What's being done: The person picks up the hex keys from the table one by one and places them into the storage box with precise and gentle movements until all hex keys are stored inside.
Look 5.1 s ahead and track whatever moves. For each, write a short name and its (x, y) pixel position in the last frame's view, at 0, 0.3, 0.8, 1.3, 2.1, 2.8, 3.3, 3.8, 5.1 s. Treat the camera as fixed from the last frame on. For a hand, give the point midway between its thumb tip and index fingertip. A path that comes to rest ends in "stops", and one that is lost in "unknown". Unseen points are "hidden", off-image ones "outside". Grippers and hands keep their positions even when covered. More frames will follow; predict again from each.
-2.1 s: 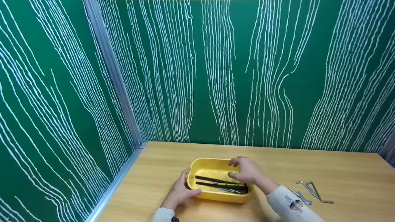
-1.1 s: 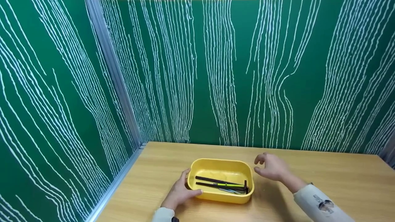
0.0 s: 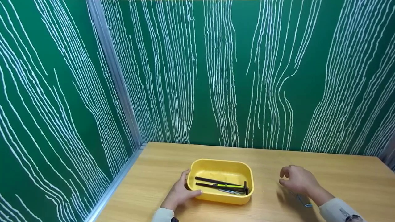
small silver hex key: hidden hidden hidden (290, 190) (288, 191) (288, 191) (286, 188) (286, 186) (280, 174)
right hand: (287, 178) (293, 183) (297, 190) (299, 191) (298, 192) (297, 192) (296, 189) (294, 187) (287, 173)

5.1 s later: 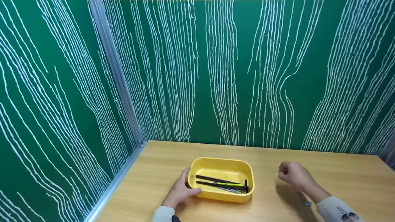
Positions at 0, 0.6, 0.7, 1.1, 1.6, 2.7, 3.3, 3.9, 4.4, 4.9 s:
small silver hex key: (281, 172) (274, 168) (273, 168) (267, 166) (256, 166) (240, 169) (235, 172) (232, 177) (231, 180) (232, 183)
right hand: (287, 172) (281, 169) (280, 169) (274, 167) (263, 167) (247, 170) (241, 173) (238, 177) (238, 180) (239, 181)

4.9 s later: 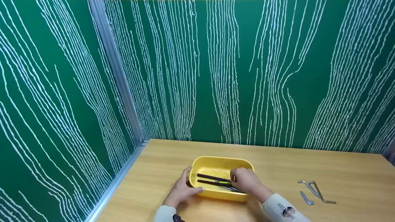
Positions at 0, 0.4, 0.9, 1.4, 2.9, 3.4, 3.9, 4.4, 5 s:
right hand: (240, 180) (241, 180) (241, 181) (239, 179) (249, 168) (266, 168) (285, 173) (299, 183) (312, 194)

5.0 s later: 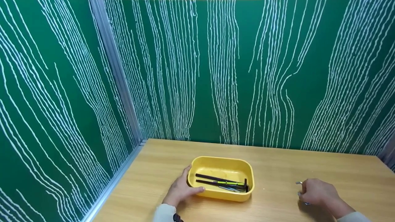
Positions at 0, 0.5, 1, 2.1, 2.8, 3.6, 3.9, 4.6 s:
short silver hex key: (304, 199) (302, 196) (301, 194) (299, 192) (294, 182) (286, 176) (282, 175) (269, 173)
right hand: (309, 195) (313, 198) (312, 196) (312, 195) (304, 183) (297, 177) (293, 175) (281, 174)

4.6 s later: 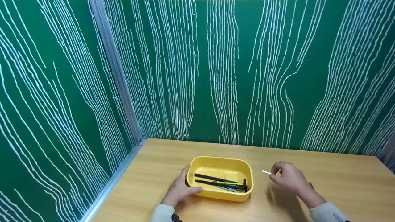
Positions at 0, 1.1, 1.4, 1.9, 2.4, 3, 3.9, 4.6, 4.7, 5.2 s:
short silver hex key: (268, 173) (244, 173) (238, 174) (229, 175) (226, 179) (227, 181) (227, 185) hidden hidden hidden
right hand: (280, 174) (255, 173) (248, 174) (239, 175) (236, 177) (237, 181) (237, 181) (235, 174) (235, 174) (242, 170)

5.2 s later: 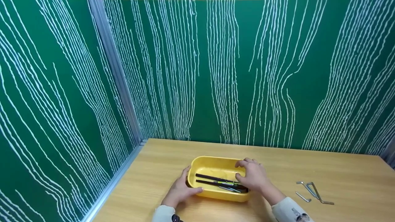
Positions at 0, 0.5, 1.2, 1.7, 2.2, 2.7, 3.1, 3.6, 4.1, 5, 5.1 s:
short silver hex key: (303, 197) (303, 197) (303, 197) (303, 197) (303, 197) (303, 197) (303, 197) (303, 197) (301, 197) (295, 192) (293, 191)
right hand: (243, 170) (254, 168) (271, 169) (283, 171) (294, 176) (303, 183) (307, 189) (310, 197) (311, 199) (305, 195) (303, 193)

